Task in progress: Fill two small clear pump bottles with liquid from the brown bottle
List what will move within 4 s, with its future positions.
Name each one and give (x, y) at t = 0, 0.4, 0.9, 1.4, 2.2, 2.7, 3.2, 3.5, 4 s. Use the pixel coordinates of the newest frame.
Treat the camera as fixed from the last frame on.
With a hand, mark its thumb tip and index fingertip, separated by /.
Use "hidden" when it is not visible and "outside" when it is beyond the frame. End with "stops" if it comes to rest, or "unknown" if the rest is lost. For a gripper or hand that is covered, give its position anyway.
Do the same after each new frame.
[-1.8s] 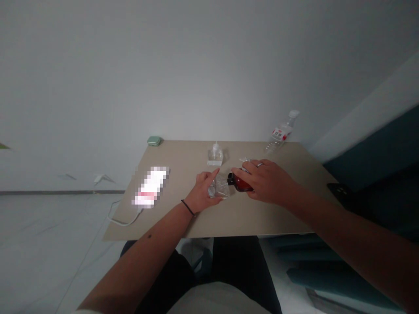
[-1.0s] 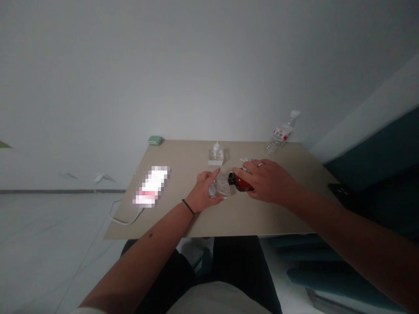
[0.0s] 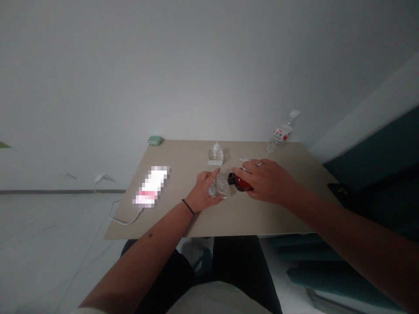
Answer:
brown bottle: (244, 181) (243, 182) (243, 181) (243, 181) (243, 181) (244, 181) (255, 152) (239, 147) (235, 147)
left hand: (224, 199)/(220, 168) (224, 199)/(220, 168) (224, 199)/(220, 168) (224, 199)/(220, 168) (223, 199)/(220, 168) (223, 199)/(220, 172) (220, 197)/(217, 172) (219, 196)/(214, 172) (219, 196)/(212, 175)
right hand: (249, 186)/(236, 172) (249, 186)/(235, 172) (249, 186)/(235, 172) (249, 185)/(235, 172) (248, 186)/(235, 172) (245, 190)/(236, 170) (249, 153)/(258, 135) (234, 149)/(246, 136) (245, 148)/(252, 140)

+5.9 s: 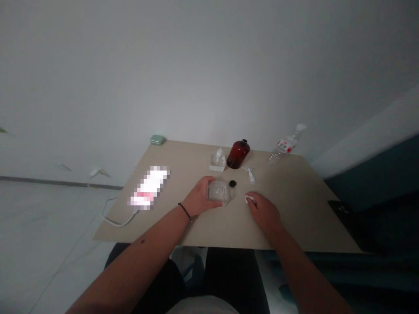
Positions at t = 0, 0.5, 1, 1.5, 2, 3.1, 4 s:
white pump head with tube: (251, 176) (251, 176) (251, 176) (251, 176) (251, 176) (252, 174) (234, 177)
crumpled white tissue: (249, 199) (226, 180) (210, 180) (211, 194) (225, 201) (256, 204) (256, 204)
left hand: (222, 205)/(215, 181) (222, 205)/(215, 180) (222, 206)/(211, 173) (220, 205)/(212, 173) (223, 207)/(212, 174) stops
right hand: (248, 198)/(245, 196) (224, 180)/(223, 185) (213, 181)/(213, 184) (215, 199)/(213, 201) (229, 209)/(228, 212) (258, 180)/(250, 176) (232, 180)/(232, 175)

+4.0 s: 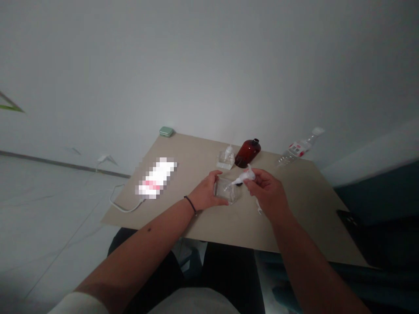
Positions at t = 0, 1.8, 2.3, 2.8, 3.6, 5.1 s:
white pump head with tube: (245, 176) (232, 185) (234, 187) (234, 186) (230, 184) (235, 189)
left hand: (228, 205)/(221, 173) (229, 203)/(221, 172) (229, 206)/(222, 172) (230, 205)/(221, 171) (228, 202)/(217, 168) (229, 207)/(227, 180)
right hand: (243, 179)/(242, 174) (241, 184)/(228, 182) (231, 189)/(227, 181) (230, 188)/(229, 180) (261, 198)/(262, 196) (263, 203)/(262, 194)

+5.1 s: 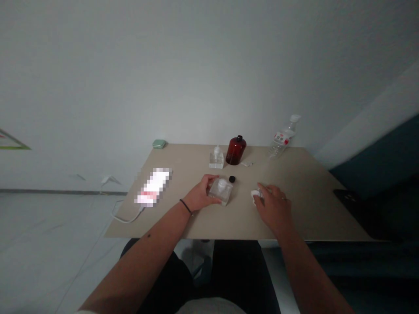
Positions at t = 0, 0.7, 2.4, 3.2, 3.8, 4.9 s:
small clear square bottle: (221, 190) (220, 188) (216, 184) (220, 188) (221, 188) (210, 180)
white pump head with tube: (223, 183) (223, 180) (224, 179) (224, 180) (224, 180) (208, 172)
crumpled white tissue: (256, 195) (230, 179) hidden (218, 198) (235, 193) (219, 186)
left hand: (222, 203)/(218, 178) (223, 201)/(214, 173) (218, 195)/(210, 167) (222, 200)/(218, 180) (223, 200)/(217, 179) (218, 191)/(205, 173)
right hand: (256, 194)/(255, 186) (232, 183)/(223, 176) (214, 195)/(210, 198) (221, 200)/(218, 198) (237, 191)/(235, 192) (220, 185)/(219, 185)

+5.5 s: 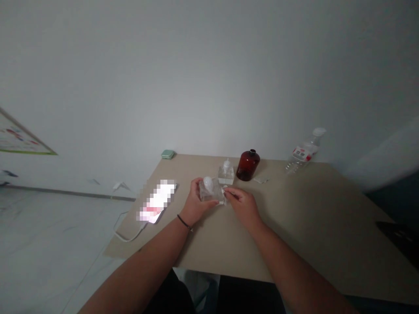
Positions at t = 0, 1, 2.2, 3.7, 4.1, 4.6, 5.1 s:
white pump head with tube: (208, 182) (211, 181) (208, 180) (200, 173) (203, 176) (203, 175) (212, 174)
crumpled white tissue: (223, 196) (221, 198) (219, 205) (219, 183) (219, 185) (222, 183) (228, 183)
left hand: (219, 199)/(204, 181) (219, 198)/(206, 179) (217, 203)/(206, 183) (206, 188)/(200, 179) stops
right hand: (226, 190)/(221, 188) (226, 193)/(221, 178) (224, 197)/(219, 181) (220, 215)/(218, 188) (219, 208)/(219, 185) (227, 198)/(222, 180) (232, 197)/(223, 178)

